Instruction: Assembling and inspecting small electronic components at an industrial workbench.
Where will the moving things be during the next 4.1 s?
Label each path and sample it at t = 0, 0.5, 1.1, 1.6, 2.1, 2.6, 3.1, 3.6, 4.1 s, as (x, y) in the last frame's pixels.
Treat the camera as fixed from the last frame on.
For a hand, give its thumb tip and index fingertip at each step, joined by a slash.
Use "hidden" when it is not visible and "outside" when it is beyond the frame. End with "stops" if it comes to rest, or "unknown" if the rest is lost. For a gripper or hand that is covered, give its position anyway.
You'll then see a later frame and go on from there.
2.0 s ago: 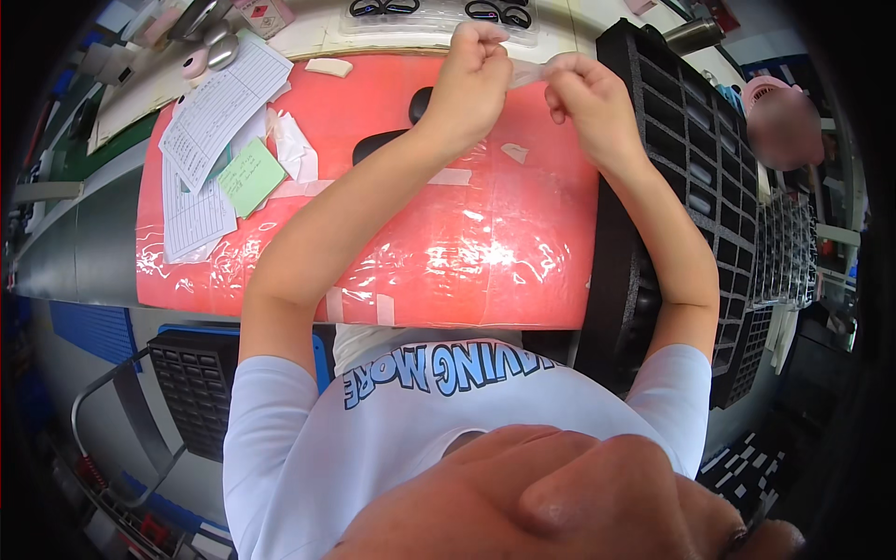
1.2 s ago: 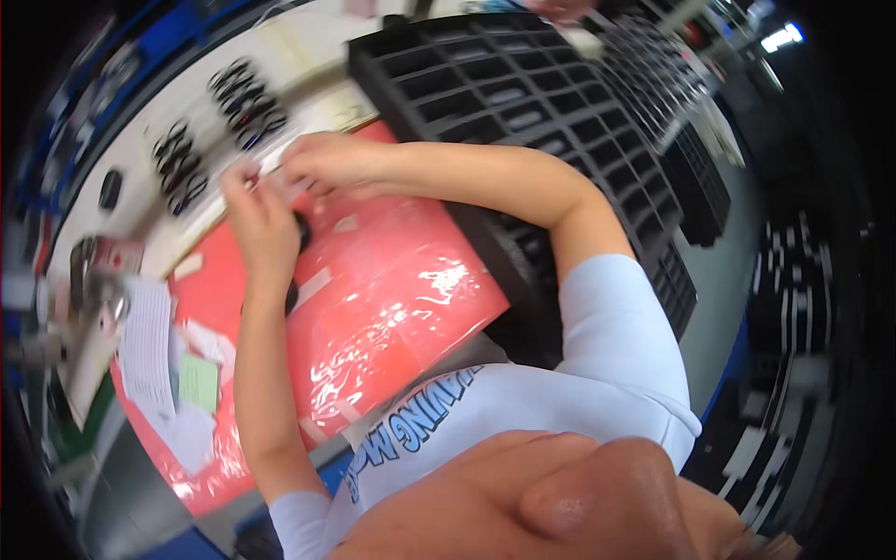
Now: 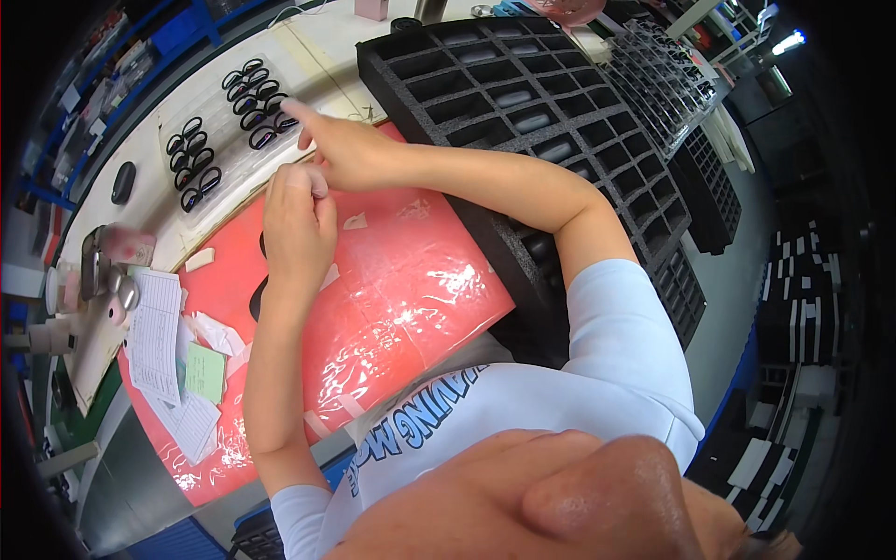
translucent latex finger cot: (316, 171) (295, 163) hidden hidden hidden hidden hidden hidden hidden
translucent latex finger cot: (356, 221) (356, 221) (356, 221) (356, 221) (356, 221) (356, 221) (356, 221) (324, 177) (310, 158)
left hand: (317, 193)/(312, 188) (302, 175)/(298, 165) (326, 172)/(313, 175) (337, 187)/(324, 187) (311, 158)/(294, 143) (242, 156)/(233, 139) (264, 164)/(263, 149) (283, 165)/(277, 149) (307, 162)/(311, 158)
right hand: (312, 176)/(291, 109) (298, 114)/(275, 160) (315, 114)/(261, 203) (319, 140)/(308, 73) (318, 162)/(297, 107) (355, 211)/(345, 195) (346, 180)/(345, 174) (326, 168)/(327, 170) (323, 142)/(319, 144)

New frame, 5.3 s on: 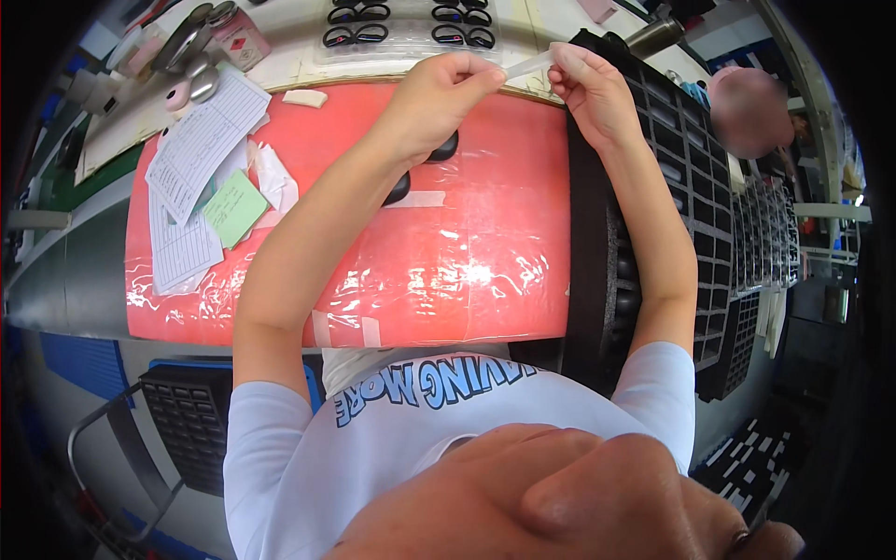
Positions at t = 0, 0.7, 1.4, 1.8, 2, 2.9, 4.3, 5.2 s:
translucent latex finger cot: (528, 64) (490, 66) (510, 77) (507, 88) (509, 90) (510, 81) (502, 78) (500, 93)
left hand: (499, 75)/(499, 81) (480, 60)/(487, 72) (508, 79)/(512, 65) (504, 83)/(507, 77) (505, 85)/(508, 81) (508, 88)/(499, 63) (502, 88)/(499, 59) (504, 109)/(502, 76)
right hand: (569, 53)/(554, 48) (505, 98)/(516, 56) (522, 90)/(515, 86) (525, 89)/(517, 84) (525, 91)/(523, 75) (526, 91)/(528, 68) (517, 98)/(521, 87) (524, 100)/(532, 96)

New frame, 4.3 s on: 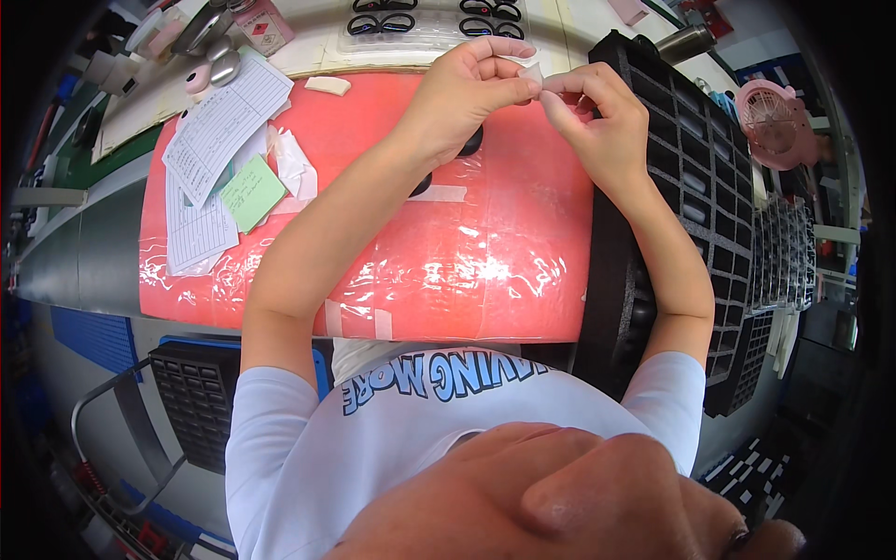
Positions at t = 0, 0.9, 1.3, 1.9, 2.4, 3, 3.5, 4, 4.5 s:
translucent latex finger cot: (533, 76) (544, 86) (541, 74) (540, 85) (535, 88) (537, 88) (535, 87) (531, 100) (477, 297)
left hand: (532, 85)/(530, 55) (533, 106)/(532, 72) (544, 99)/(538, 67) (529, 102)/(523, 63) (530, 94)/(520, 55) (533, 93)/(526, 55) (535, 89)/(522, 50) (523, 97)/(513, 60) (454, 274)/(454, 235)
right hand: (547, 97)/(552, 85) (554, 98)/(562, 95) (561, 95)/(567, 92) (551, 96)/(555, 89) (550, 97)/(548, 95) (549, 101)/(552, 94) (550, 101)/(553, 91) (541, 109)/(538, 109) (506, 315)/(511, 313)

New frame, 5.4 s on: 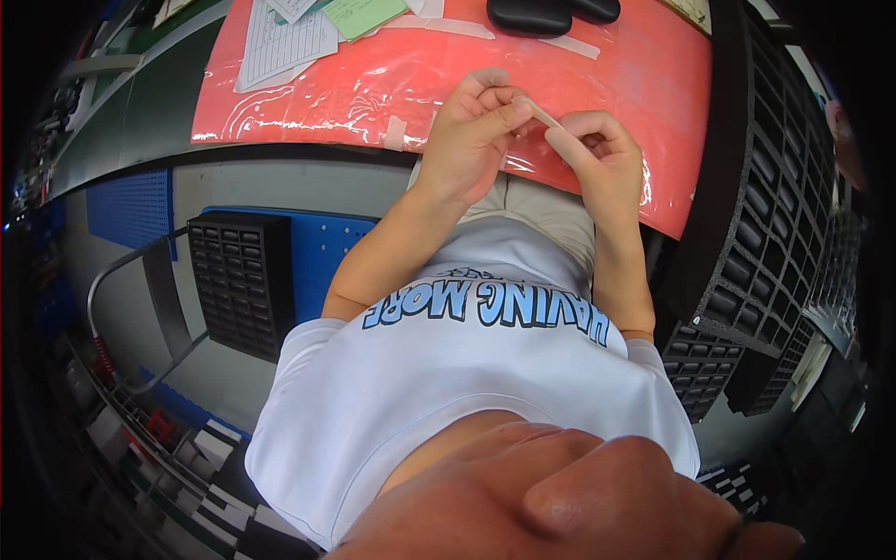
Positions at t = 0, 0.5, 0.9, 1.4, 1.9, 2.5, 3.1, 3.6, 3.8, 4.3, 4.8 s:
translucent latex finger cot: (543, 116) (549, 105) (548, 85) (570, 122) (582, 130) (577, 128) (573, 134) (576, 143) (590, 127) (573, 132) (554, 149)
left hand: (521, 106)/(511, 78) (501, 68)/(492, 57) (540, 83)/(529, 73) (565, 117)/(554, 90) (572, 134)/(563, 98) (575, 129)/(560, 95) (564, 128)/(583, 113) (564, 134)/(592, 123) (571, 152)/(582, 97) (559, 130)/(561, 78) (539, 145)/(566, 103)
right hand: (552, 134)/(560, 130) (573, 150)/(598, 146) (589, 144)/(590, 112) (578, 140)/(585, 113) (593, 134)/(588, 119) (592, 137)/(602, 127) (583, 141)/(580, 134) (579, 141)/(576, 136) (597, 137)/(591, 132) (584, 141)/(584, 135) (574, 161)/(575, 150)

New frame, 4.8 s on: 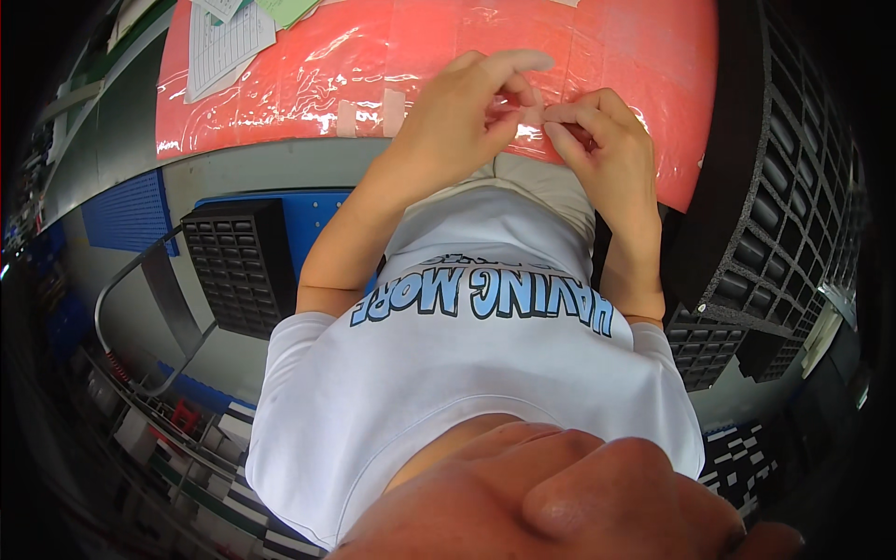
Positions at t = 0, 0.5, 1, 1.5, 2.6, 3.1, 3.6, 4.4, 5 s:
translucent latex finger cot: (532, 115) (544, 109) (550, 97) (542, 91) (523, 106) (533, 107) (557, 113) (574, 96) (563, 85)
left hand: (513, 112)/(540, 60) (535, 121)/(548, 65) (542, 100)/(532, 46) (537, 98)/(528, 42) (529, 111)/(530, 57) (539, 106)/(536, 52) (550, 116)/(554, 70) (523, 100)/(524, 65) (552, 96)/(549, 34)
right hand: (558, 126)/(558, 113) (556, 110)/(561, 106) (567, 112)/(576, 99) (566, 113)/(576, 100) (562, 123)/(577, 122) (573, 120)/(582, 118) (567, 116)/(574, 114) (597, 105)/(598, 102) (576, 94)/(563, 93)

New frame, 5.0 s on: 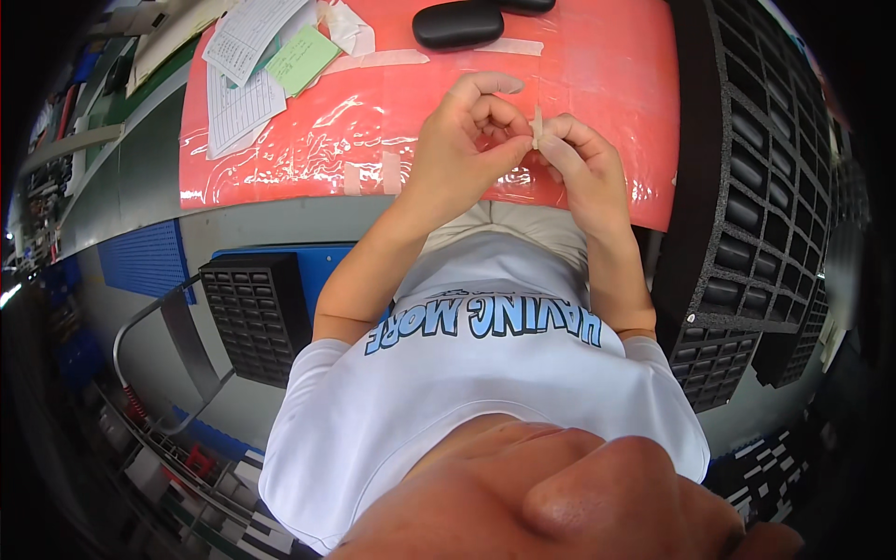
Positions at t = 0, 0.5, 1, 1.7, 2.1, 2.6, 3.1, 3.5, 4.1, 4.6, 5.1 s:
translucent latex finger cot: (538, 130) (510, 117) (516, 113) hidden hidden outside stops
empty black foam grid tray: hidden hidden hidden hidden (606, 305) (641, 313) (766, 430) hidden (195, 164) (166, 189) (131, 150)
left hand: (525, 144)/(515, 87) (498, 126)/(480, 79) (502, 116)/(498, 74) (439, 25)/outside (416, 63)/(427, 53) (519, 241)/(554, 271) (567, 274)/(598, 295) (462, 408)/(371, 248) (210, 298)/(200, 274) (174, 312)/(174, 297) (155, 153)/(122, 130)
right hand: (546, 138)/(534, 139) (578, 131)/(569, 133) (545, 148)/(540, 144) (580, 272)/(571, 263) (594, 259)/(634, 260) (625, 350)/(662, 337) (700, 549)/(718, 542) unknown

